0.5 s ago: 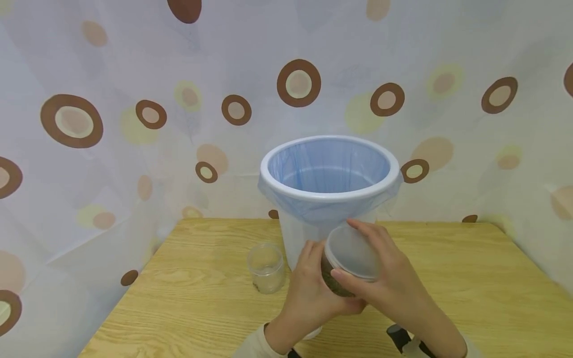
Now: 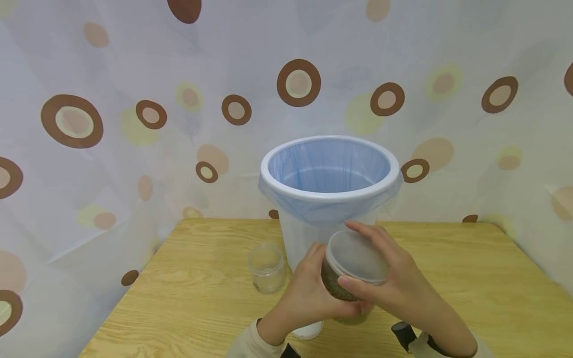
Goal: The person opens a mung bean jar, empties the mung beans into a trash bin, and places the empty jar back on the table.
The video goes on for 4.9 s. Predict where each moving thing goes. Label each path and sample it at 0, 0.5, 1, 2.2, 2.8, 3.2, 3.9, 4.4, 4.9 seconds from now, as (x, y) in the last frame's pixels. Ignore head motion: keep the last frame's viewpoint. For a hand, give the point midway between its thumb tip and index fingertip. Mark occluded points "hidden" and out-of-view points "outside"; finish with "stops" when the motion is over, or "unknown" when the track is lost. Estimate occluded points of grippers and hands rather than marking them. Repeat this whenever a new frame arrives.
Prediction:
clear plastic mung bean jar: (346, 283) (353, 300) (340, 275) (340, 296) (333, 298) (343, 276) (346, 276) (349, 277) (352, 279)
translucent plastic jar lid: (358, 257) (362, 264) (352, 250) (353, 264) (344, 268) (361, 260) (364, 259) (365, 262) (370, 268)
left hand: (361, 272) (364, 276) (356, 265) (351, 274) (346, 278) (357, 270) (360, 276) stops
right hand: (349, 249) (354, 253) (356, 244) (347, 253) (347, 256) (362, 246) (358, 245) (361, 246) (365, 250)

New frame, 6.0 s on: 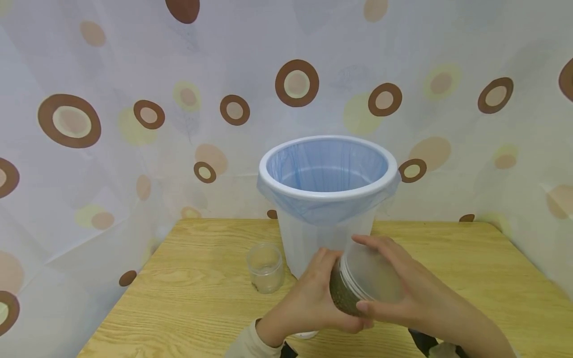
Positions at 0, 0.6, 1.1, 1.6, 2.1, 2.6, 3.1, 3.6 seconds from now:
clear plastic mung bean jar: (355, 284) (353, 276) (354, 277) (357, 276) (358, 272) (355, 270) stops
translucent plastic jar lid: (374, 273) (370, 267) (373, 267) (379, 265) (399, 252) (413, 242) (416, 238) (404, 243)
left hand: (364, 286) (364, 276) (364, 278) (364, 278) (361, 274) stops
right hand: (359, 267) (370, 252) (365, 256) (368, 252) (391, 238) (407, 225) (408, 225) (400, 234)

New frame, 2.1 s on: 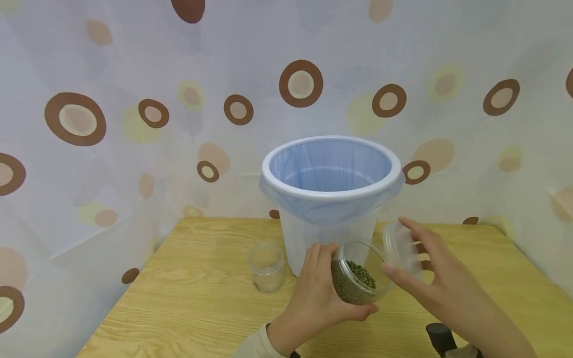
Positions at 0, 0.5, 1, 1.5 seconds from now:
translucent plastic jar lid: (402, 254) (416, 244) (419, 239) (407, 245)
right hand: (394, 239) (410, 226) (411, 227) (403, 235)

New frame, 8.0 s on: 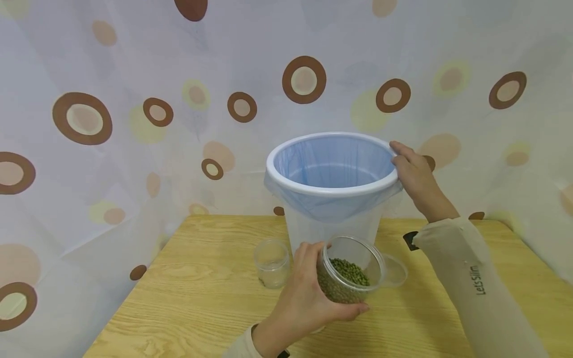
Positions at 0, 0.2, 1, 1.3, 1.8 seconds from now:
clear plastic mung bean jar: (349, 271) (344, 267) (267, 199) (264, 168) (276, 134)
left hand: (355, 273) (351, 271) (278, 195) (273, 166) (284, 138)

